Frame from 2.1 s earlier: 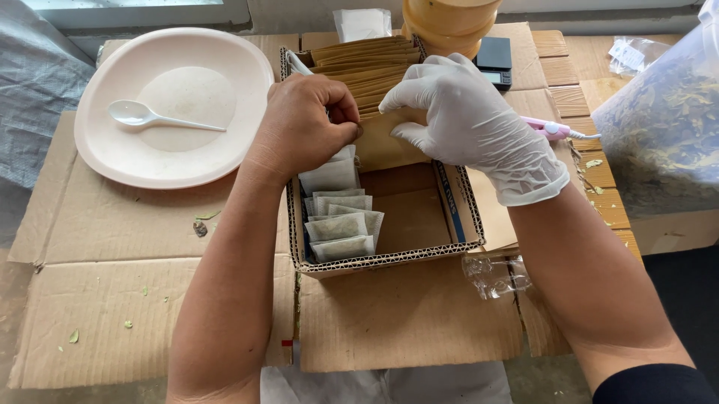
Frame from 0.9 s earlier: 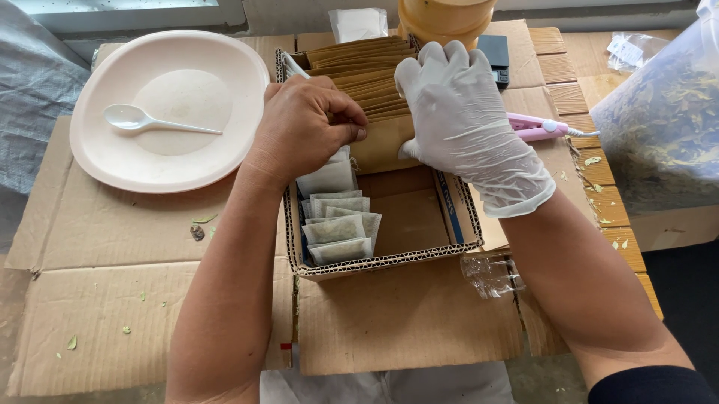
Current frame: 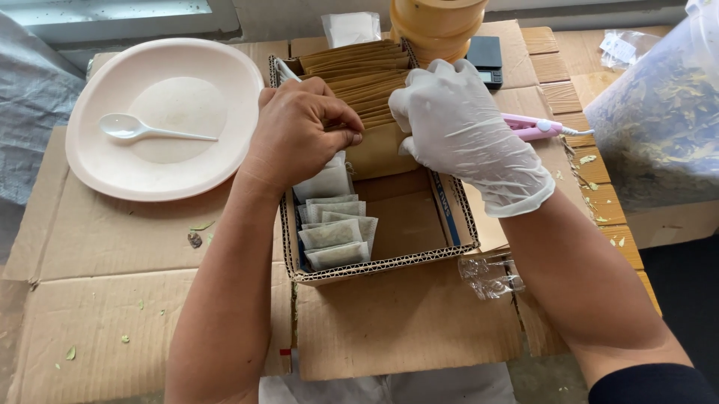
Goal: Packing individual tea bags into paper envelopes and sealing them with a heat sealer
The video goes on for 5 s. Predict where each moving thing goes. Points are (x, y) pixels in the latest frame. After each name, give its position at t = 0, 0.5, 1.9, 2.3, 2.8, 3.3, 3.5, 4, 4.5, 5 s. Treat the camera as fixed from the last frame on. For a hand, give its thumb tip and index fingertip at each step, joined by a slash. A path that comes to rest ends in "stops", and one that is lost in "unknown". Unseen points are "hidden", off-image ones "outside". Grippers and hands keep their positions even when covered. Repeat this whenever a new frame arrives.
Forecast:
white tea bag: hidden hidden hidden hidden (326, 159) (332, 144) (335, 149) (362, 128) (383, 157) (381, 161)
left hand: (361, 134)/(364, 131) (363, 117)/(352, 120) (334, 159)/(322, 143) (322, 148)/(318, 136) (326, 158)/(313, 140) (326, 137)/(314, 128) (330, 142)/(317, 131) (351, 114)/(326, 100) (374, 149)/(362, 128) (368, 145)/(366, 141)
right hand: (405, 147)/(419, 131) (386, 141)/(396, 99) (361, 156)/(338, 129) (352, 157)/(316, 105) (351, 160)/(333, 64) (357, 156)/(336, 66) (357, 154)/(336, 64) (376, 127)/(362, 35) (411, 144)/(365, 68) (428, 134)/(370, 73)

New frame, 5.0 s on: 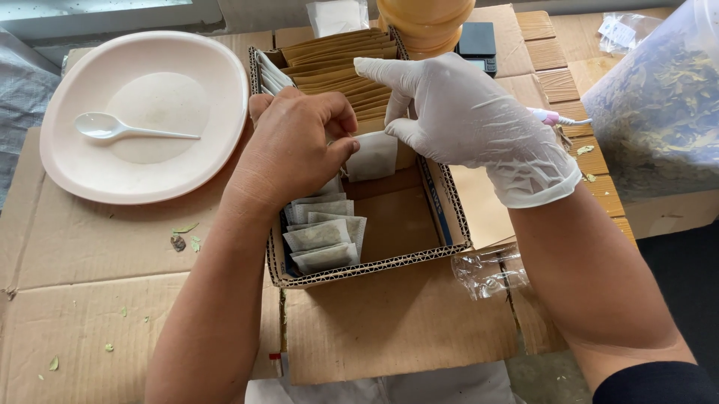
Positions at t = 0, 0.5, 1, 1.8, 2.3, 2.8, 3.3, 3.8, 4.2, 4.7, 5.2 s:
white tea bag: (372, 156) (370, 161) (368, 173) (365, 162) (367, 150) (369, 153) (394, 162) stops
pink heat sealer: (541, 117) (541, 117) (541, 117) (541, 117) (541, 117) (541, 117) (541, 117) (541, 117) (552, 97) (621, 45) (468, 60)
left hand: (354, 142)/(352, 138) (341, 150)/(349, 142) (334, 167)/(347, 172) (336, 152)/(340, 158) (344, 139)/(345, 142) (345, 138)/(341, 136) (400, 118)/(396, 98) (509, 112)/(503, 89) (510, 134)/(488, 117) (531, 94)/(533, 66) (425, 132)/(419, 56)
right hand: (416, 129)/(353, 65) (406, 141)/(359, 54) (399, 173)/(357, 64) (401, 151)/(355, 62) (406, 130)/(356, 47) (407, 124)/(360, 54) (451, 98)/(423, 64) (614, 71)/(556, 46) (539, 122)/(523, 110) (607, 75)/(571, 59) (464, 113)/(450, 72)

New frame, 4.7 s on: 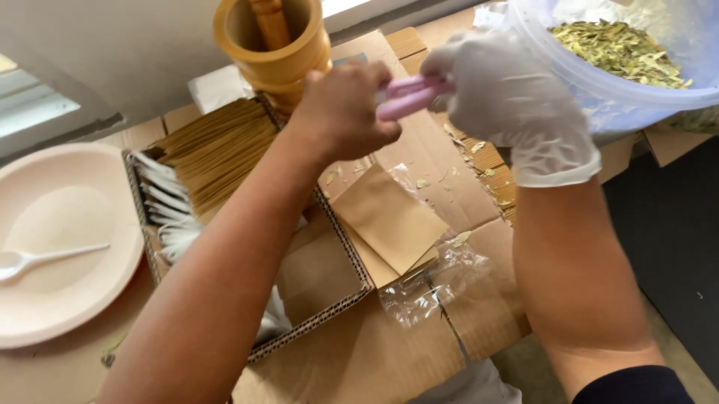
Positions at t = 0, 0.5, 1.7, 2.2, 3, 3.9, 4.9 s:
white tea bag: (298, 217) (298, 217) (242, 191) (242, 207) (239, 209) (245, 213) (254, 212)
pink heat sealer: (407, 97) (134, 240) (98, 224) (78, 248) (100, 247) (109, 245) (141, 231)
left hand: (395, 124)/(391, 97) (285, 204)/(249, 143) (203, 187)/(193, 190) (219, 201)/(167, 169) (213, 205)/(164, 168) (213, 212)/(201, 195) (221, 210)/(204, 211)
right hand: (449, 94)/(417, 85) (314, 177)/(290, 143) (278, 180)/(255, 127) (282, 172)/(249, 165) (271, 192)/(237, 160) (266, 185)/(236, 182) (253, 191)/(252, 186)

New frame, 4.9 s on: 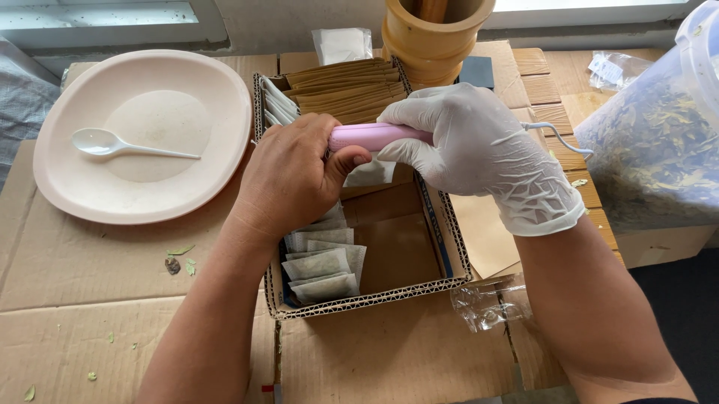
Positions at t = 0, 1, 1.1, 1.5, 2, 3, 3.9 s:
right hand: (394, 148)/(392, 143) (400, 147)/(389, 142) (399, 146)/(390, 143) (409, 147)/(392, 143) (405, 144)/(392, 141) (389, 155)/(385, 147) (382, 167)/(389, 164)

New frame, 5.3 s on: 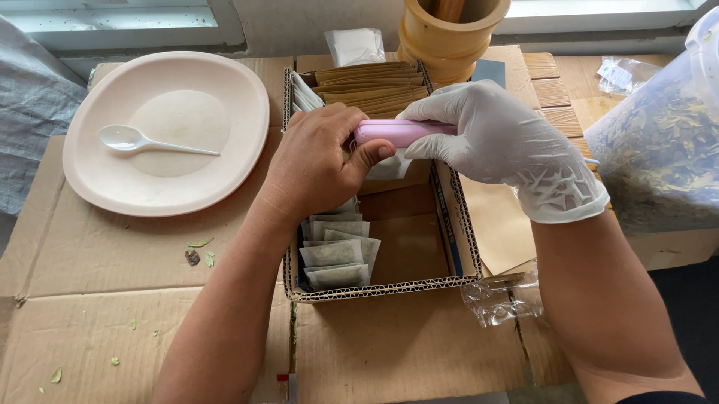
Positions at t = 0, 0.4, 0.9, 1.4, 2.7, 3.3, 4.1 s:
left hand: (392, 144)/(361, 143) (389, 142)/(354, 145) (387, 136)/(355, 141) (386, 134)/(353, 140) (386, 137)/(347, 145) (383, 136)/(345, 145) (384, 135)/(350, 141)
right hand: (406, 155)/(401, 143) (419, 146)/(399, 138) (398, 138)/(386, 124) (396, 134)/(391, 131) stops

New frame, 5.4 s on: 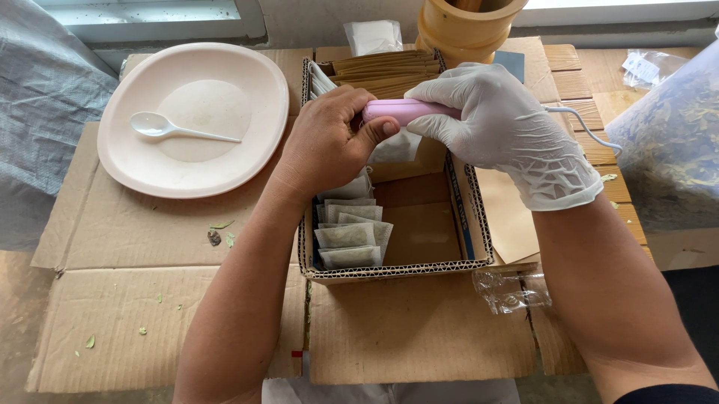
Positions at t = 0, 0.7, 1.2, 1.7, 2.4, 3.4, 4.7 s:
white tea bag: (398, 146) (399, 146) (399, 147) (398, 146) (399, 147) (402, 145) (406, 162)
left hand: (398, 120)/(368, 126) (399, 121)/(367, 127) (398, 122)/(365, 128) (398, 122)/(364, 128) (399, 121)/(365, 129) (404, 143)/(386, 96) (389, 164)/(390, 119)
right hand: (410, 120)/(410, 120) (414, 122)/(410, 121) (408, 122)/(406, 116) (411, 122)/(407, 116) (411, 123)/(407, 116) (418, 125)/(405, 114) (423, 143)/(422, 137)

